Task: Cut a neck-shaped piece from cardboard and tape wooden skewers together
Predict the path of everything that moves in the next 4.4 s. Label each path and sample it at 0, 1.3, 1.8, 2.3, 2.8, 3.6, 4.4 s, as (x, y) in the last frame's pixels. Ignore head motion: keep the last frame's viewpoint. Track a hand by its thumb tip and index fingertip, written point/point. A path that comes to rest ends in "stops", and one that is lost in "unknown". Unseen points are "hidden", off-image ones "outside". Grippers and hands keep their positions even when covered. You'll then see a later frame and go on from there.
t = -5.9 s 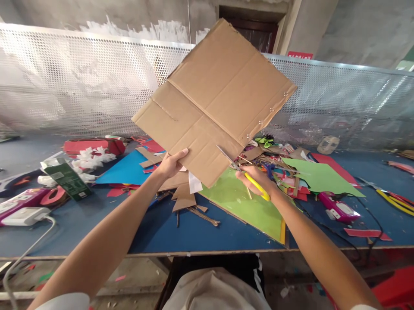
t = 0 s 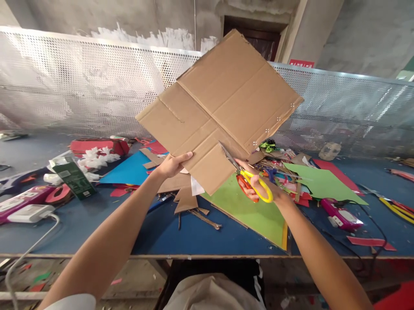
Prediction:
large brown cardboard sheet: (220, 109) (226, 115) (224, 123) (225, 125) (226, 129) (226, 132) (231, 127)
left hand: (191, 154)/(192, 148) (189, 145)/(187, 142) (192, 147)/(189, 141) (192, 147)/(190, 143) (193, 148)/(190, 142) (193, 150)/(191, 143) (195, 151)/(194, 148)

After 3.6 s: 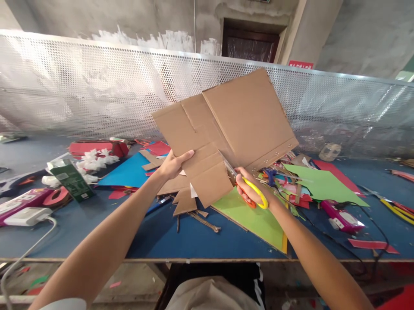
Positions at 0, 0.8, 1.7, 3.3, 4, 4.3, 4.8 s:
right hand: (235, 174)/(232, 176) (233, 175)/(239, 183) (231, 178)/(239, 186) stops

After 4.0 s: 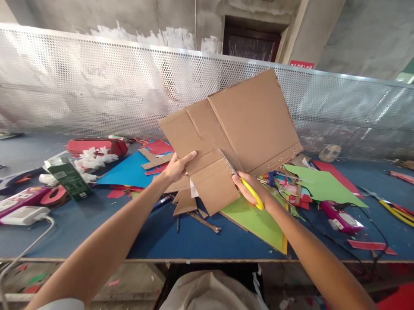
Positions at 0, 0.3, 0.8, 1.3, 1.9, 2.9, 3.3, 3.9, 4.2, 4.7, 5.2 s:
large brown cardboard sheet: (232, 136) (232, 137) (231, 137) (233, 135) (229, 142) (239, 145) (240, 151) (244, 152) (247, 156) (246, 165) hidden
yellow and orange handled scissors: (239, 178) (239, 179) (239, 180) (240, 180) (241, 180) (245, 180) (246, 179) (248, 180) (248, 182) (251, 184) (251, 172)
left hand: (195, 153)/(194, 150) (195, 153)/(194, 149) (195, 153)/(194, 149) (195, 152)/(194, 149) (193, 151)/(191, 147) (198, 154)/(198, 149) (202, 158)/(203, 154) (201, 156)/(203, 156) stops

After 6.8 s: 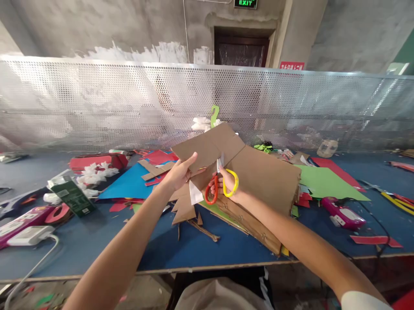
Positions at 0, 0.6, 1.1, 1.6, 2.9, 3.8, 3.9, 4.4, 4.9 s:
large brown cardboard sheet: (241, 175) (252, 168) (252, 169) (241, 168) (236, 175) (235, 173) (234, 174) (233, 170) (232, 165)
yellow and orange handled scissors: (220, 177) (232, 169) (238, 172) (245, 175) (235, 187) (239, 191) (237, 190) (229, 184) (228, 185)
left hand: (198, 157)/(198, 151) (196, 162)/(193, 153) (197, 164)/(196, 159) (181, 149)/(195, 156) (191, 155)/(190, 154) (189, 154)/(189, 152) (188, 154)/(188, 153) (187, 154)/(187, 152) (184, 151)/(184, 149)
right hand: (221, 161)/(214, 173) (235, 152)/(223, 169) unknown

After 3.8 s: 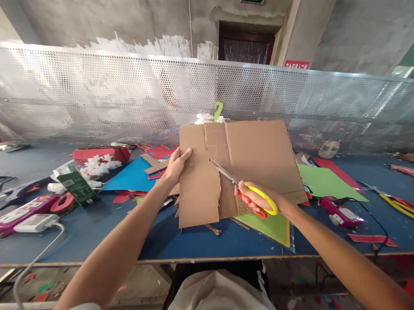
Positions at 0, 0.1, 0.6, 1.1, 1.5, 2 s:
large brown cardboard sheet: (238, 170) (237, 171) (236, 166) (236, 162) (234, 163) (232, 163)
yellow and orange handled scissors: (242, 187) (240, 186) (233, 180) (232, 180) (228, 177) (227, 176)
right hand: (236, 181)/(237, 196) (234, 181)/(237, 196) (223, 172)/(229, 189) (228, 176)/(233, 190) (219, 172)/(229, 186) (221, 171)/(227, 185)

